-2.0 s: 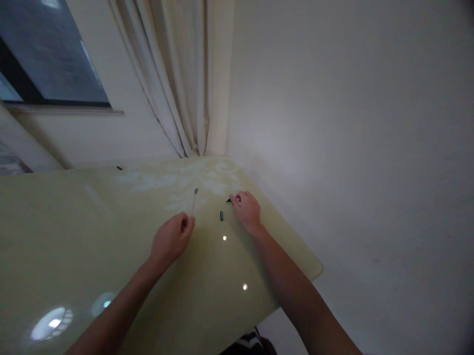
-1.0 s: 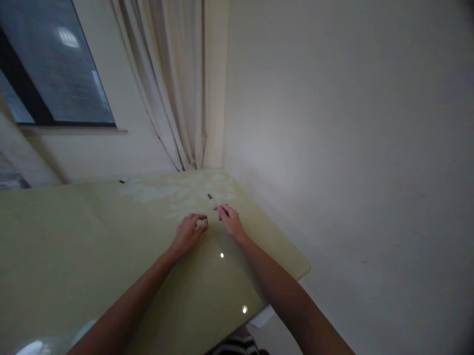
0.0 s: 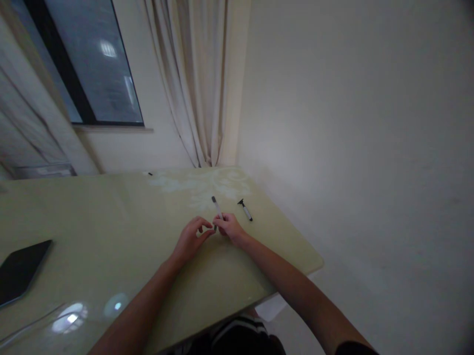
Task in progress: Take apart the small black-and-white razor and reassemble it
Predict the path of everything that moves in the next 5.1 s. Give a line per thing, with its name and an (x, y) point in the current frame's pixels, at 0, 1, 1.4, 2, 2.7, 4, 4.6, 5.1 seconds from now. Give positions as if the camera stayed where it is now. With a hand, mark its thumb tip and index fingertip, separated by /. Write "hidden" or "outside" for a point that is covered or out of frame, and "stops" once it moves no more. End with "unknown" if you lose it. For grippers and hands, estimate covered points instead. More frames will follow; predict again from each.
black-and-white razor handle: (247, 212) (247, 212) (247, 212) (247, 212) (247, 212) (245, 209) (183, 215) (180, 219)
small white cleaning brush: (218, 208) (213, 222) (214, 220) (214, 221) hidden (257, 210) stops
small razor blade cartridge: (214, 228) (202, 222) (203, 223) (203, 223) (197, 218) (215, 216) (164, 221) (162, 224)
small razor blade cartridge: (241, 201) (241, 201) (241, 201) (241, 201) (241, 201) (239, 201) (180, 207) (178, 207)
left hand: (212, 229)/(211, 227) (203, 222)/(200, 216) (204, 223)/(200, 217) (204, 224)/(201, 217) (199, 219)/(195, 215) (214, 219)/(213, 213) (167, 223)/(165, 218) (166, 221)/(162, 214)

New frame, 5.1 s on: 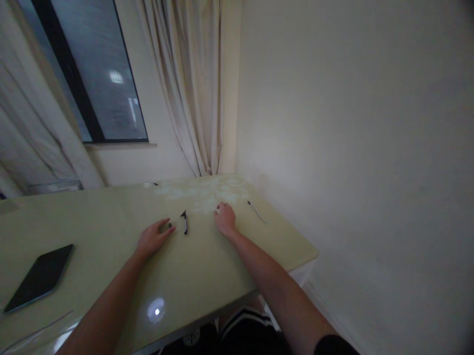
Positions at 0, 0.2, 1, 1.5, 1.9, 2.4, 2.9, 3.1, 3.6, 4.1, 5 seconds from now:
black-and-white razor handle: (186, 224) (186, 224) (184, 223) (215, 216) (215, 221) (218, 229) (219, 227) (243, 211) (249, 211) (236, 216) (221, 225)
small white cleaning brush: (256, 212) (253, 208) (198, 219) stops
small razor blade cartridge: (170, 226) (170, 226) (170, 226) (170, 226) (170, 226) (170, 226) (170, 226) (170, 226) (170, 226) (170, 226) (208, 223)
small razor blade cartridge: (183, 213) (183, 213) (182, 213) (217, 202) (205, 213) (207, 224) (207, 223) (223, 212) (235, 213) stops
left hand: (173, 226)/(168, 220) (175, 225)/(169, 220) (189, 228)/(181, 237) (214, 224)/(210, 231) (202, 220)/(199, 213) (210, 228)/(209, 219) (209, 226)/(208, 217) (223, 219)/(220, 209) (237, 218)/(233, 209) unknown
right hand: (216, 213)/(216, 210) (249, 211)/(247, 205) (202, 217)/(205, 214) (221, 209)/(218, 218) (217, 218)/(215, 222) (216, 223)/(212, 232) (219, 219)/(216, 230) (243, 197)/(236, 208) (254, 198)/(246, 207) (235, 203)/(231, 213) (218, 226)/(213, 232)

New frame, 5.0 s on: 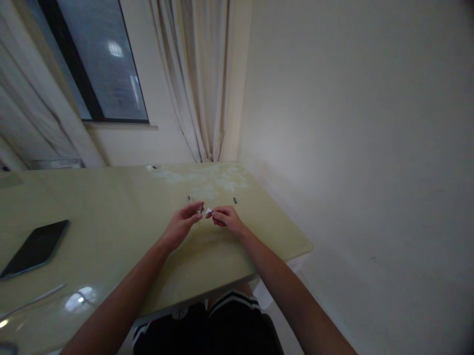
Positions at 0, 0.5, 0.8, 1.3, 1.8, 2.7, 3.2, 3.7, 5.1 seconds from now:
left hand: (204, 215)/(203, 205) (208, 220)/(208, 207) (209, 220)/(210, 209) (210, 218)/(208, 206) (208, 219)/(211, 217) (205, 220)/(204, 209) stops
right hand: (212, 213)/(207, 218) (212, 212)/(210, 217) (208, 216)/(208, 216) (208, 216)/(209, 215) (207, 221)/(210, 218) (209, 216)/(214, 217) stops

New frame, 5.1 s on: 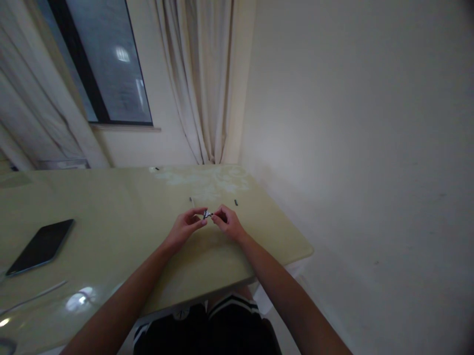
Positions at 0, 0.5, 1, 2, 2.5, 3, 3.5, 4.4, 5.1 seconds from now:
black-and-white razor handle: (214, 215) (223, 203) (246, 201) stops
small white cleaning brush: (193, 204) (193, 204) (193, 209) (253, 191) (221, 203) (218, 208) (220, 207) (212, 216) (216, 213)
small razor blade cartridge: (205, 214) (210, 202) (240, 195) stops
small razor blade cartridge: (236, 202) (236, 202) (236, 202) (233, 201) (211, 214) (213, 216) (218, 220) (203, 209) (204, 215)
left hand: (207, 220)/(206, 210) (203, 216)/(199, 207) (201, 216)/(191, 224) (236, 205)/(234, 202) (212, 218)/(208, 212) (216, 218)/(211, 213) (217, 224)/(216, 217) (204, 216)/(206, 207) (203, 217)/(205, 209)
right hand: (210, 217)/(216, 219) (222, 206)/(221, 205) (244, 200)/(242, 203) (245, 195)/(243, 204) (215, 210)/(218, 217) (214, 216)/(216, 219) (216, 217)/(217, 219) (216, 216)/(216, 221) (217, 216)/(218, 222)

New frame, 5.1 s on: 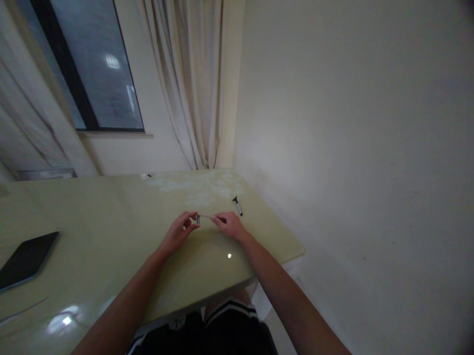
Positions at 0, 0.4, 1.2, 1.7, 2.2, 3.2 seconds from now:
small white cleaning brush: (210, 218) (207, 223) (207, 223) (208, 221) (208, 222) (249, 201)
small razor blade cartridge: (198, 220) (196, 217) (196, 218) (196, 220) (196, 220) (226, 207)
left hand: (197, 222)/(199, 214) (197, 223)/(199, 214) (198, 223)/(199, 215) (197, 224)/(198, 215) (197, 223)/(197, 215) (229, 212)/(226, 206)
right hand: (211, 220)/(213, 227) (210, 222)/(212, 228) (210, 222)/(213, 228) (211, 221)/(214, 228) (211, 222)/(214, 228) (244, 205)/(244, 205)

